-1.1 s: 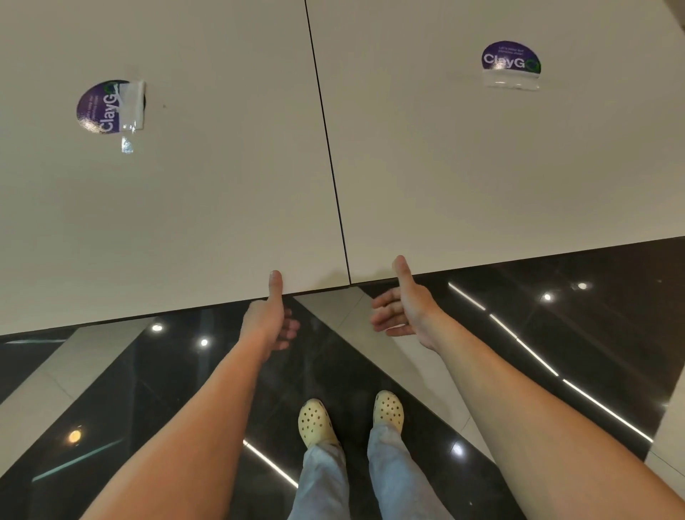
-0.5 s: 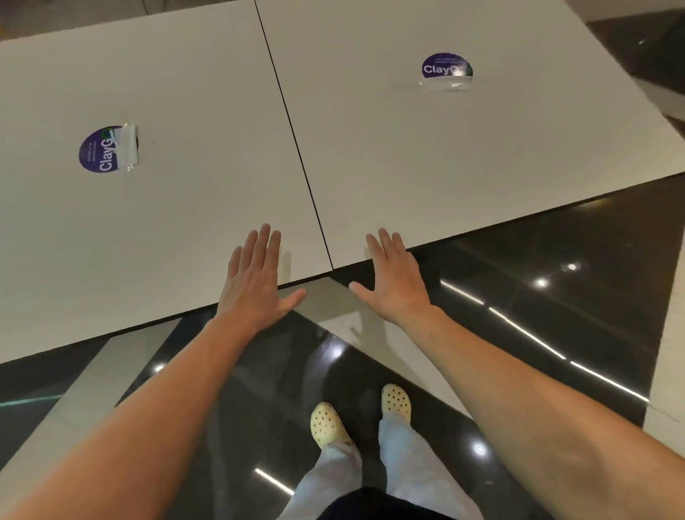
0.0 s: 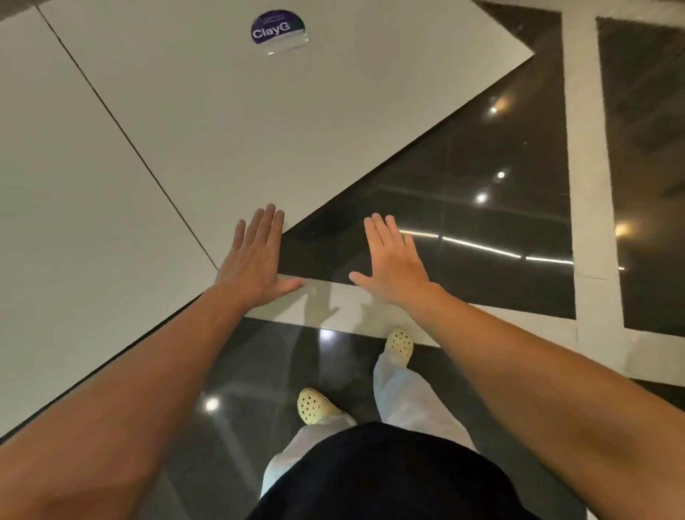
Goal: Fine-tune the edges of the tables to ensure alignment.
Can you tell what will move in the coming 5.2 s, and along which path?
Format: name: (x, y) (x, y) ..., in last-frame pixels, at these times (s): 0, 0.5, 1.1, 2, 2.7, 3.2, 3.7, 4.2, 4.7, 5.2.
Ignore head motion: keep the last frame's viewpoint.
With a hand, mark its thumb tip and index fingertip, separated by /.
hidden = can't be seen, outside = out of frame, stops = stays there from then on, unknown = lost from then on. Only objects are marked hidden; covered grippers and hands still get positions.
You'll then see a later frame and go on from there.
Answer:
left hand: (306, 276)/(278, 207) (471, 178)/(472, 106) (547, 50)/outside outside outside outside outside outside outside outside
right hand: (351, 269)/(370, 214) (500, 190)/(529, 139) (554, 79)/(584, 37) outside outside outside outside outside outside outside

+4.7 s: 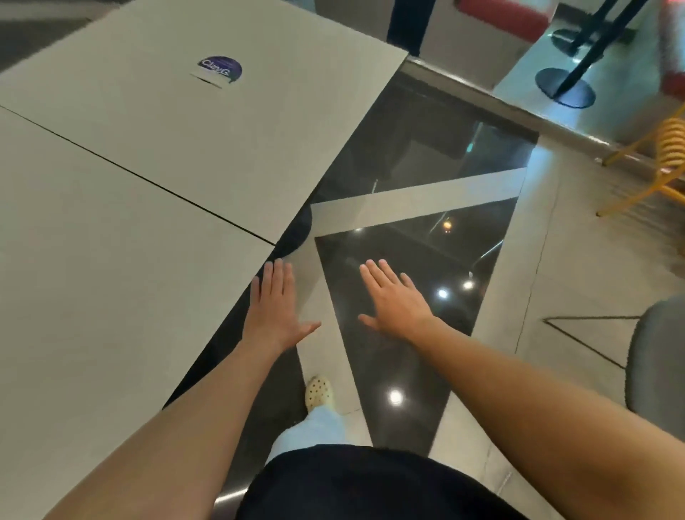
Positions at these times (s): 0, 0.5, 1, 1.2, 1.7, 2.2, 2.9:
white square table with purple sticker: (70, 295) (70, 295) (70, 295) (70, 295) outside stops
left hand: (321, 317)/(286, 260) (273, 256)/(216, 226) (254, 251)/(262, 263) (252, 256)/(266, 261) (252, 249)/(264, 253) stops
right hand: (356, 310)/(363, 260) (296, 247)/(276, 208) (285, 218)/(296, 227) (279, 221)/(285, 234) (277, 224)/(277, 229) (275, 224)/(275, 231) (273, 225)/(275, 238)

